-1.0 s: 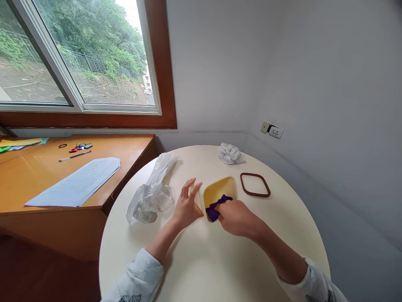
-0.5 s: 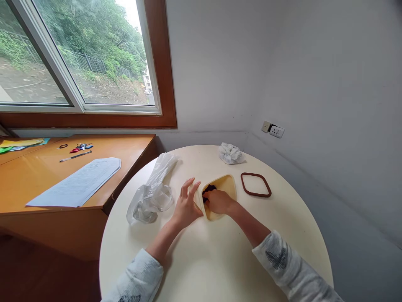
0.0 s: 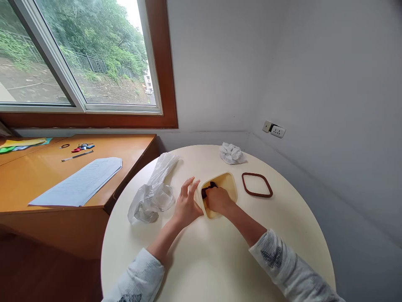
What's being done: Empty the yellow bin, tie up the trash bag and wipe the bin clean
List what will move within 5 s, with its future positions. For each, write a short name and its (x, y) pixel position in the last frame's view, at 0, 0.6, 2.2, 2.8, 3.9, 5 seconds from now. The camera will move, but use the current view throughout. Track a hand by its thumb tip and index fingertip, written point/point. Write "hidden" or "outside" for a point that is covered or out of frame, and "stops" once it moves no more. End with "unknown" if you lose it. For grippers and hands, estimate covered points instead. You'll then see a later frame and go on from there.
yellow plastic bin: (217, 192) (218, 195) hidden (213, 188) (213, 191) (206, 182)
purple cloth: (208, 190) (220, 204) (195, 186) (204, 175) (222, 176) (224, 210)
right hand: (209, 199)/(208, 200) (227, 204)/(226, 209) (204, 196)/(193, 184) (212, 178)/(203, 171) (232, 173)/(226, 173) (230, 198)/(230, 205)

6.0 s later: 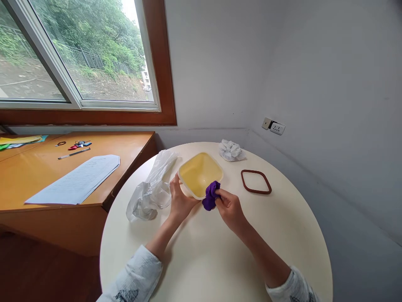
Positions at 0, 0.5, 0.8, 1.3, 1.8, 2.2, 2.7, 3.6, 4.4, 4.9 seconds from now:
purple cloth: (211, 195) (209, 194) (222, 182) (206, 197) (218, 184) (205, 195) (218, 182) (218, 180) (234, 191) (234, 193)
right hand: (216, 198)/(212, 200) (217, 197)/(210, 202) (229, 186)/(221, 190) (213, 202)/(203, 206) (224, 188)/(216, 192) (212, 203)/(202, 205) (224, 186)/(217, 190) (225, 185)/(218, 189) (246, 186)/(244, 186) (244, 187)/(243, 185)

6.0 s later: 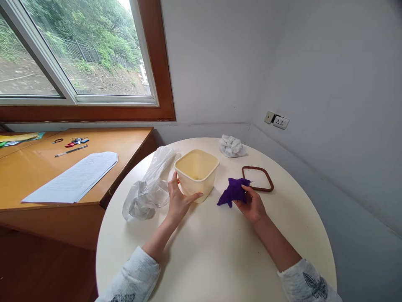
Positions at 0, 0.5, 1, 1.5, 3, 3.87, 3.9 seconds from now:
yellow plastic bin: (197, 174) (198, 174) (199, 174) (198, 174) (202, 169) (202, 161) (202, 161)
purple cloth: (234, 191) (235, 191) (237, 190) (265, 174) (245, 189) (239, 188) (236, 190)
brown square bin rim ring: (258, 179) (258, 179) (258, 179) (258, 179) (258, 181) (245, 178) (243, 178)
left hand: (201, 192)/(176, 170) (201, 193)/(177, 170) (201, 193)/(178, 170) (201, 192)/(178, 170) (206, 201)/(207, 188) (207, 198)/(208, 187) (207, 198)/(209, 189)
right hand: (241, 186)/(242, 183) (242, 186)/(242, 182) (244, 185)/(245, 182) (270, 175)/(273, 173) (248, 188)/(247, 187) (243, 187)/(242, 185) (241, 188)/(240, 186)

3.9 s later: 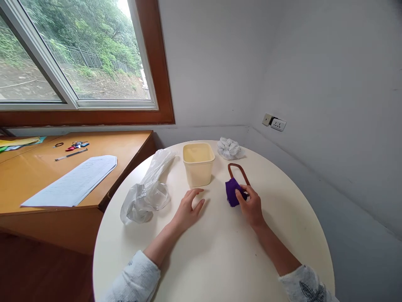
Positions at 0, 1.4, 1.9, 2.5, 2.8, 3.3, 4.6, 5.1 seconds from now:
purple cloth: (233, 192) (212, 207) (210, 206) (214, 208) (213, 208) hidden hidden (203, 205)
brown square bin rim ring: (240, 180) (221, 192) (219, 190) (220, 194) (220, 195) (219, 197) (216, 205) (217, 206)
left hand: (204, 200)/(206, 191) (211, 201)/(210, 201) stops
right hand: (238, 190)/(237, 188) (221, 203)/(219, 207) (222, 204)/(217, 202) (235, 192)/(236, 180) (235, 192)/(235, 180) (233, 192)/(232, 181) (229, 195)/(226, 184) (229, 194)/(226, 184)

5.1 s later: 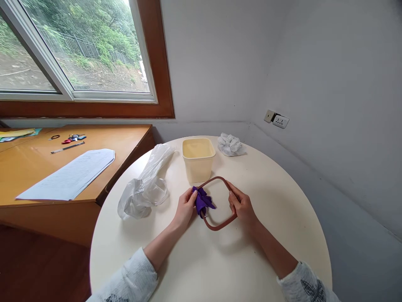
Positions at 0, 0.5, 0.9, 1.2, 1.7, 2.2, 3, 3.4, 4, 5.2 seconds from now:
purple cloth: (203, 201) (203, 203) (202, 205) (201, 208) (202, 210) (203, 212) (199, 199) (202, 204) (203, 206) (203, 209)
brown square bin rim ring: (217, 203) (218, 205) (219, 207) (218, 210) (216, 220) (213, 228) (214, 200) (217, 203) (219, 206) (218, 212)
left hand: (199, 190)/(203, 192) (200, 191)/(204, 192) (201, 192)/(205, 195) (203, 193)/(206, 196) (206, 196)/(208, 201) (208, 198)/(210, 203) (195, 188)/(198, 188) (201, 191)/(205, 190) (203, 193)/(207, 192) (206, 197)/(210, 197)
right hand: (229, 192)/(226, 181) (229, 192)/(224, 182) (229, 193)/(223, 183) (228, 194)/(221, 185) (223, 200)/(215, 190) (220, 206)/(210, 197) (229, 192)/(226, 181) (231, 190)/(227, 181) (231, 190)/(226, 181) (227, 193)/(221, 185)

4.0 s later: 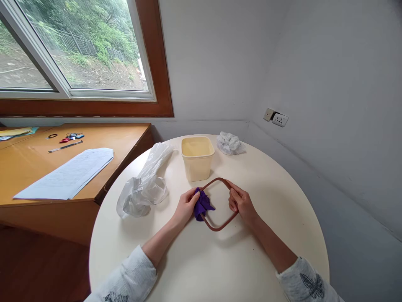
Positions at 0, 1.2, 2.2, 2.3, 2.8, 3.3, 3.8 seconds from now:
brown square bin rim ring: (218, 204) (217, 210) (210, 214) (209, 205) (213, 201) (215, 202) (216, 204)
left hand: (202, 192)/(206, 190) (205, 195)/(209, 195) (201, 190)/(204, 190) (197, 188)/(199, 186) (196, 187)/(198, 184) (198, 189)/(201, 186) (199, 190)/(203, 186)
right hand: (230, 188)/(225, 180) (226, 191)/(220, 184) (221, 196)/(219, 183) (223, 193)/(222, 181) (225, 192)/(222, 181) stops

